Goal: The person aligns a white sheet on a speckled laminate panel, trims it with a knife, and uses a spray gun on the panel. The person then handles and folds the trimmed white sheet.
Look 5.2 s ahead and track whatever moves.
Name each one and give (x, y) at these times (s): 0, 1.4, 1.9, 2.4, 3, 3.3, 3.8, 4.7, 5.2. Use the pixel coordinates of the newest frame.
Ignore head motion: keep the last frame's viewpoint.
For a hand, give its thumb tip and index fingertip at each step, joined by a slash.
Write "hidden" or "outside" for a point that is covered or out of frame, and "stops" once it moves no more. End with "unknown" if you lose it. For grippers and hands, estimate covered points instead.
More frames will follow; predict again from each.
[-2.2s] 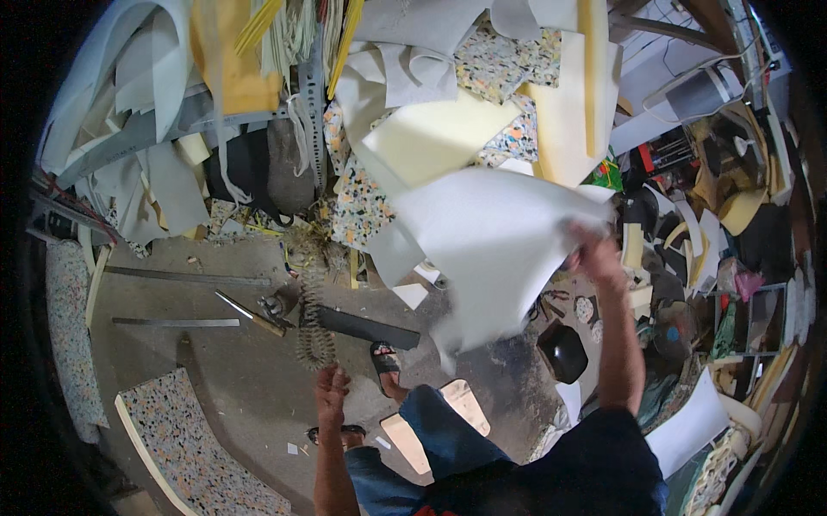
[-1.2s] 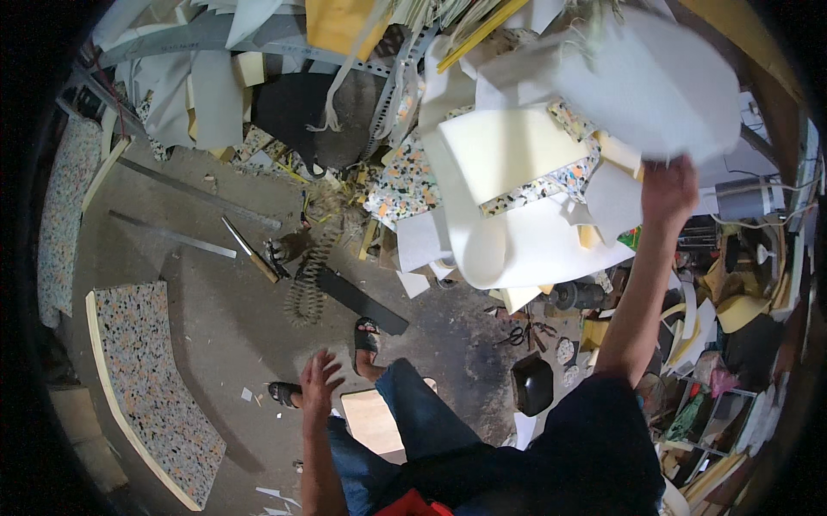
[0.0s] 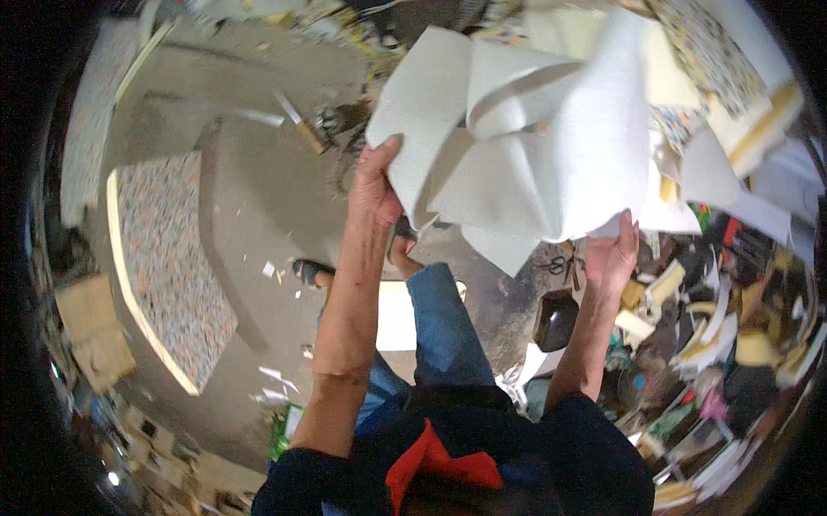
long irregular white sheet offcut: (517, 148) (274, 306) (275, 336) (275, 345) (272, 348) (263, 350) (267, 378) (283, 377) (248, 406)
left hand: (392, 140)/(400, 123) (287, 402)/(295, 396) (301, 404)/(316, 398) (297, 417)/(305, 413) (298, 428)/(306, 425) (298, 434)/(306, 429) (300, 436)/(309, 430) (297, 446)/(297, 434) (250, 424)/(253, 416)
right hand: (629, 214)/(632, 197) (318, 249)/(329, 238) (271, 271)/(265, 256) (279, 357)/(280, 355) (287, 368)/(288, 363) (275, 369)/(273, 364) (275, 340)/(273, 330) (325, 324)/(328, 314) (237, 391)/(229, 372)

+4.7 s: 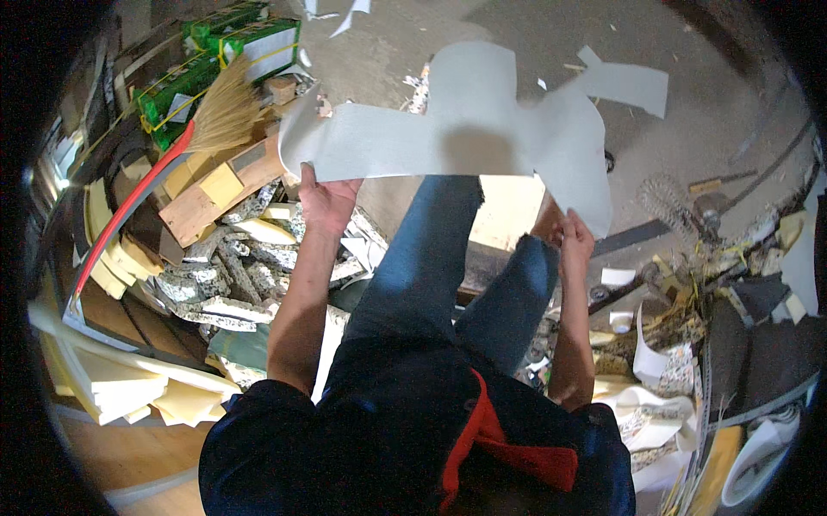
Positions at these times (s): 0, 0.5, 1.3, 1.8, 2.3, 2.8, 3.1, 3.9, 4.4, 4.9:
long irregular white sheet offcut: (472, 126) (420, 79) (462, 12) (399, 43) (365, 89) (368, 109) (425, 110) (564, 129) (567, 146) (577, 129)
left hand: (305, 161)/(327, 144) (372, 100)/(383, 86) (385, 47)/(400, 30) (234, 60)/(252, 36) (111, 251)/(107, 224) (250, 242)/(253, 234) (291, 141)/(303, 144) (525, 141)/(551, 108) (492, 194)/(520, 155) (473, 152)/(492, 131)
right hand: (566, 218)/(570, 210) (509, 99)/(535, 55) outside (452, 130)/(504, 54) (566, 89)/(545, 101) (497, 81)/(491, 68) (491, 144)/(485, 136) (482, 238)/(503, 202) (646, 130)/(617, 104) (685, 133)/(657, 103)

